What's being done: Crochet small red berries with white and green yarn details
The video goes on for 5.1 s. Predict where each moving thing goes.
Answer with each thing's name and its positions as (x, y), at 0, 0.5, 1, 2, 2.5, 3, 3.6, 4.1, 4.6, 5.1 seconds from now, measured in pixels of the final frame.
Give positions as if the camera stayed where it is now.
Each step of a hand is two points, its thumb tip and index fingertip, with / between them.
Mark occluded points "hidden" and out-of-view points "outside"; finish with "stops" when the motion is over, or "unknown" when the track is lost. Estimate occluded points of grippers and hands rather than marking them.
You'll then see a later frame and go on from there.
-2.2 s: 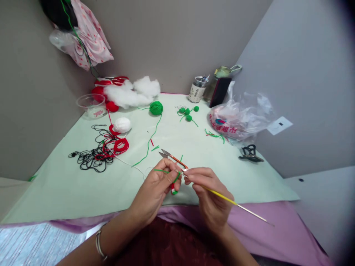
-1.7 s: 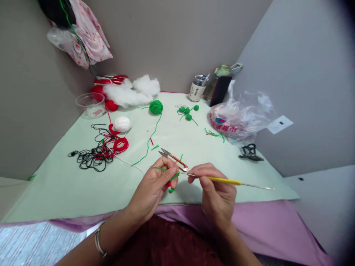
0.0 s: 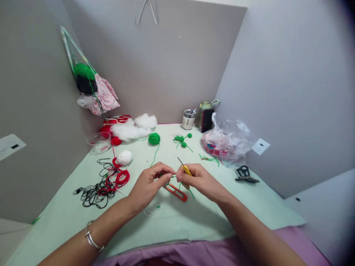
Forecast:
yellow-handled crochet hook: (187, 170) (189, 155) (177, 153) (180, 144) (173, 156) (173, 157) (173, 157) (174, 158) (174, 156) (185, 145)
small red, white and green crocheted berry: (170, 180) (161, 176) (164, 155) (162, 157) (163, 159) (162, 160) (164, 161) (163, 162) (166, 162) hidden
left hand: (174, 175)/(176, 176) (161, 171)/(161, 175) (161, 147)/(168, 153) (162, 154)/(162, 159) (165, 158)/(162, 162) (164, 158)/(161, 162) (166, 159)/(162, 164) (169, 166)/(162, 165) (165, 165)/(162, 166) (126, 167)/(121, 168)
right hand: (174, 176)/(178, 183) (180, 161)/(184, 168) (164, 155)/(170, 165) (171, 146)/(171, 151) (163, 156)/(166, 162) (162, 162)/(166, 162) (166, 162)/(166, 163) (164, 164)/(166, 162) (168, 160)/(168, 160) (180, 146)/(182, 153)

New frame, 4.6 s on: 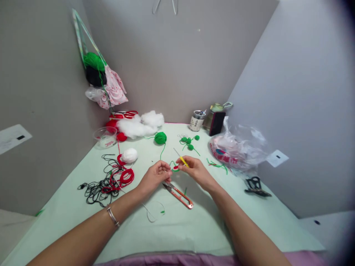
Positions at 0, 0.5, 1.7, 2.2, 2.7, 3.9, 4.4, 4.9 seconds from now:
yellow-handled crochet hook: (184, 161) (196, 151) (196, 155) (192, 158) (194, 156) (213, 182) (202, 196) (204, 194)
small red, white and green crocheted berry: (176, 168) hidden hidden hidden hidden (200, 161) stops
red yarn strand: (125, 177) (124, 178) (129, 170) (126, 174) (89, 140) (186, 194) (182, 195) (183, 196)
left hand: (175, 171)/(170, 170) (133, 169)/(128, 169) (138, 151)/(138, 152) (127, 169)/(121, 174) (79, 127)/(76, 135) (174, 202)/(177, 208) (173, 181)/(177, 187) (175, 191)/(176, 195)
right hand: (177, 166)/(177, 164) (192, 151)/(192, 158) (186, 155)/(185, 160) (183, 158)/(183, 162) (184, 157)/(184, 161) (205, 181)/(203, 182) (182, 199)/(180, 201) (189, 196)/(185, 200)

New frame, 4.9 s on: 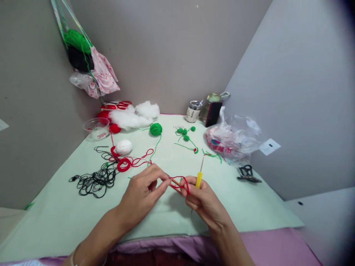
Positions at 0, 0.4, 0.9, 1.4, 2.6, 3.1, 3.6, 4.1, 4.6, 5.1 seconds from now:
yellow-handled crochet hook: (199, 180) (197, 181) (204, 181) (198, 186) (214, 212) (205, 226) (211, 187) (216, 189) (218, 195) (224, 201)
red yarn strand: (179, 184) (180, 183) (179, 182) (176, 182) (173, 181) (177, 186) (181, 194) (187, 191) (185, 194) (185, 187)
left hand: (169, 179)/(170, 183) (176, 186)/(174, 191) (177, 191)/(174, 196) (181, 187)/(177, 193) (175, 183)/(174, 190) (179, 186)/(176, 195) (181, 190)/(182, 199) (176, 182)/(175, 189) (170, 173)/(183, 198) (192, 190)/(193, 181)
right hand: (183, 183)/(179, 187) (183, 179)/(176, 187) (188, 179)/(184, 185) (174, 186)/(177, 188) (190, 197)/(186, 195) (188, 203)/(179, 192) (202, 184)/(192, 190) (198, 186)/(191, 187) (202, 192)/(195, 193) (201, 192)/(194, 193)

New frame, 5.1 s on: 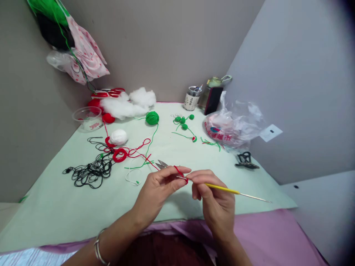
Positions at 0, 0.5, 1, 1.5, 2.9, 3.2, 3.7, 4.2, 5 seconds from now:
yellow-handled crochet hook: (223, 189) (228, 185) (218, 184) (221, 174) (225, 184) (219, 202) (199, 215) (224, 184) (228, 182)
red yarn strand: (182, 176) (182, 177) (183, 178) (181, 178) (185, 180) (187, 183) (183, 176) (186, 179) (185, 179)
left hand: (189, 179)/(191, 170) (187, 175)/(187, 162) (189, 176)/(186, 160) (185, 174)/(183, 160) (190, 180)/(186, 161) (193, 180)/(189, 165) (188, 177)/(186, 160) (189, 180)/(190, 168) (188, 178)/(189, 169)
right hand: (199, 181)/(192, 182) (203, 179)/(196, 179) (194, 177)/(187, 176) (201, 173)/(194, 174) (200, 179)/(192, 178) (195, 182)/(188, 177) (189, 190)/(182, 182) (201, 177)/(193, 178) (209, 176)/(200, 178)

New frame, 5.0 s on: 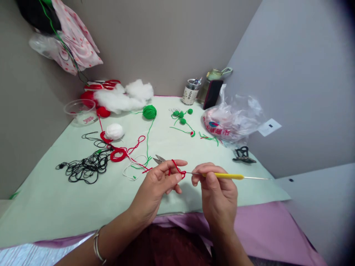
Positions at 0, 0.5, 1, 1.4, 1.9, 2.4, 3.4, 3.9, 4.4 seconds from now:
yellow-handled crochet hook: (227, 176) (222, 176) (226, 174) (224, 175) (225, 181) (212, 198) (223, 183) (224, 191) (226, 174)
left hand: (186, 172)/(187, 163) (191, 176)/(191, 165) (186, 173)/(187, 168) (187, 174)/(186, 164) (189, 174)/(185, 158) (190, 175)/(181, 154) (191, 176)/(191, 167) (188, 171)/(188, 162) (187, 171)/(188, 166)
right hand: (208, 171)/(198, 173) (200, 172)/(192, 172) (207, 168)/(197, 170) (205, 170)/(196, 172) (199, 172)/(193, 169) (192, 177)/(187, 171) (198, 174)/(191, 173) (198, 178)/(191, 173) (211, 170)/(203, 171)

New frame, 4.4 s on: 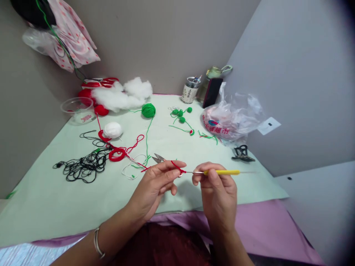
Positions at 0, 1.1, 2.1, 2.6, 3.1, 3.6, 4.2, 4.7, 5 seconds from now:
yellow-handled crochet hook: (225, 172) (212, 193) (220, 178) (230, 180) (198, 202) (206, 195) (216, 173) (223, 171) (195, 206)
left hand: (186, 169)/(187, 164) (188, 171)/(182, 152) (188, 173)/(188, 161) (185, 168)/(185, 161) (187, 169)/(186, 159) (188, 171)/(181, 152) (187, 171)/(181, 153) (187, 169)/(186, 157) (186, 169)/(184, 155)
right hand: (210, 168)/(201, 170) (190, 175)/(183, 170) (197, 170)/(190, 171) (202, 173)/(196, 171) (186, 178)/(178, 172) (188, 174)/(181, 169) (193, 169)/(187, 169) (205, 169)/(196, 171) (187, 182)/(179, 175)

